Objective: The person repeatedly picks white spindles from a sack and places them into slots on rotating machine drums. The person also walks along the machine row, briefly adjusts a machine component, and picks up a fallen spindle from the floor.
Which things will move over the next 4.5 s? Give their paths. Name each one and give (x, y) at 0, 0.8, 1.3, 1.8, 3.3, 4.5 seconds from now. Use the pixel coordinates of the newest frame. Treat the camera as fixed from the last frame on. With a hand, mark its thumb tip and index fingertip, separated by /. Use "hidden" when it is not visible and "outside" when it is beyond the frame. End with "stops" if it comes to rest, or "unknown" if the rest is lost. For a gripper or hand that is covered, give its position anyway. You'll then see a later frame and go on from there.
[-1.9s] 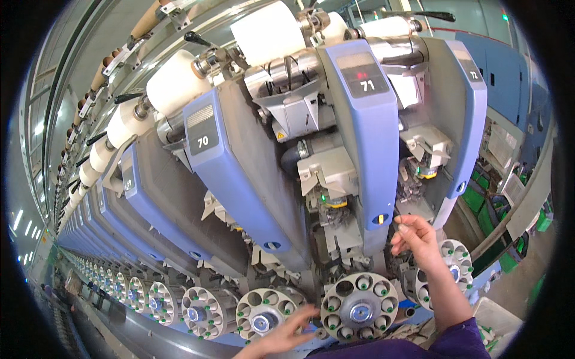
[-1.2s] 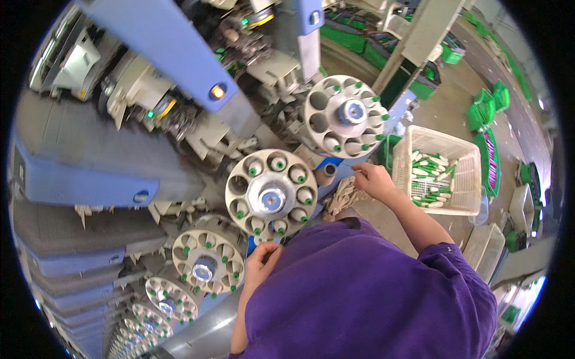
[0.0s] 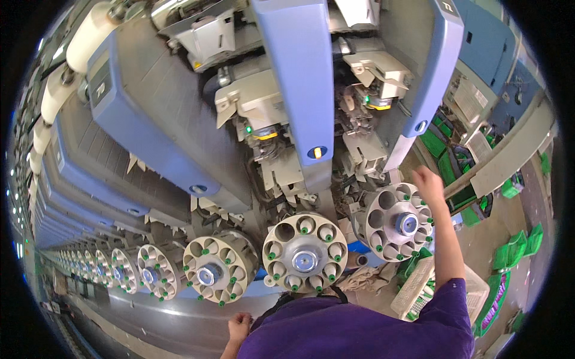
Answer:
left hand: (248, 315)/(250, 317) outside outside outside (97, 326)/(98, 327) (57, 286)/(57, 286)
right hand: (414, 174)/(417, 174) (189, 232)/(187, 224) (134, 288)/(138, 284) (107, 329)/(109, 328) (77, 271)/(79, 271) (56, 270)/(57, 270)

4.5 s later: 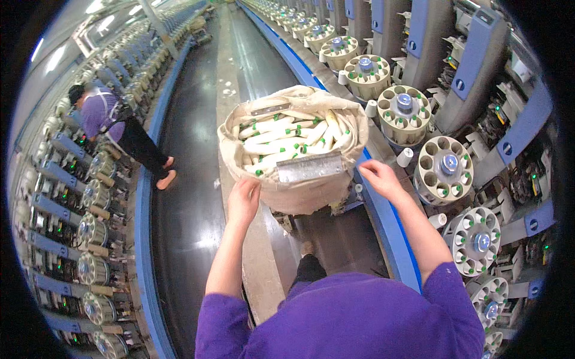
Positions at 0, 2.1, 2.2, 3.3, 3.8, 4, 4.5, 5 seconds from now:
bunch of white yarn spindles with green tips: hidden (328, 173) (338, 175) (439, 130) (423, 137) (422, 133) (420, 143) (397, 120)
left hand: (258, 187)/(257, 183) (314, 135)/(321, 142) (329, 142)/(338, 146) (431, 111)/(431, 104) (415, 116)/(416, 112) (415, 113)/(417, 109) (426, 130)/(430, 124) (385, 100)/(383, 87)
right hand: (361, 170)/(362, 168) (361, 184)/(350, 192) (366, 179)/(355, 189) (465, 142)/(461, 142) (467, 168)/(462, 168) (473, 173)/(469, 175) (474, 138)/(470, 141) (437, 160)/(432, 164)

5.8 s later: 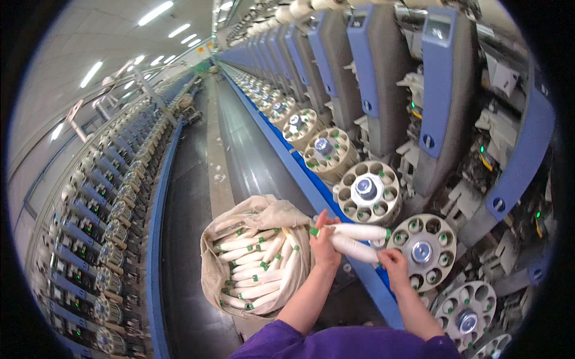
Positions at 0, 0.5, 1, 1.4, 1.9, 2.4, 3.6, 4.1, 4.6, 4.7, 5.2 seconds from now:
bunch of white yarn spindles with green tips: (354, 241) (347, 244) (394, 259) (383, 250) (369, 238) (353, 224) hidden hidden hidden hidden hidden
bunch of white yarn spindles with green tips: hidden hidden hidden hidden hidden hidden hidden hidden (241, 210) (248, 206) (294, 190)
beige sack of spindles on a cart: (256, 258) (256, 258) (256, 258) (256, 258) (256, 258) (256, 258) (256, 258) (258, 254) (263, 151) stops
left hand: (331, 229)/(325, 212) (321, 236)/(315, 216) (402, 248)/(398, 238) (420, 259)/(414, 278) (401, 239)/(401, 227) (323, 202)/(334, 202) (185, 292)/(183, 291) (250, 259)/(255, 244) (236, 183)/(243, 188) (244, 182)/(250, 188) (273, 166)/(282, 172)
right hand: (378, 255)/(378, 252) (433, 245)/(429, 252) (435, 270)/(434, 273) (412, 262)/(410, 263) (432, 242)/(434, 238) (422, 244)/(421, 248) (285, 261)/(282, 258) (276, 267)/(287, 260) (245, 181)/(247, 179) (248, 175)/(253, 176) (342, 197)/(341, 206)

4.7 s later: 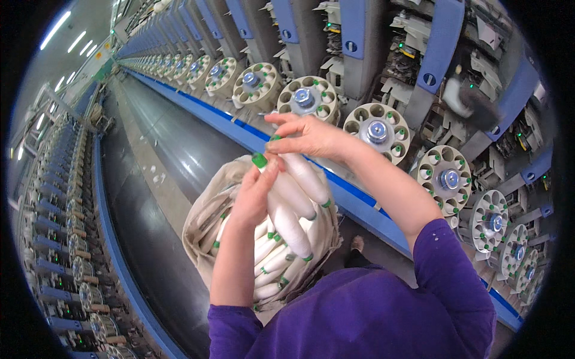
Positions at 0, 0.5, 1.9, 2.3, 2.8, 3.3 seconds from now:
bunch of white yarn spindles with green tips: (291, 197) (328, 154) (332, 114) (343, 120) (353, 126) (321, 134)
left hand: (274, 163)/(283, 169) (287, 130)/(300, 134) (305, 93)/(313, 98) (323, 97)/(328, 104) (353, 119)/(351, 112) (294, 109)/(286, 102)
right hand: (275, 151)/(274, 152) (374, 147)/(369, 157) (383, 133)/(383, 139) (357, 115)/(359, 108) (376, 108)/(372, 112) (356, 147)/(356, 158)

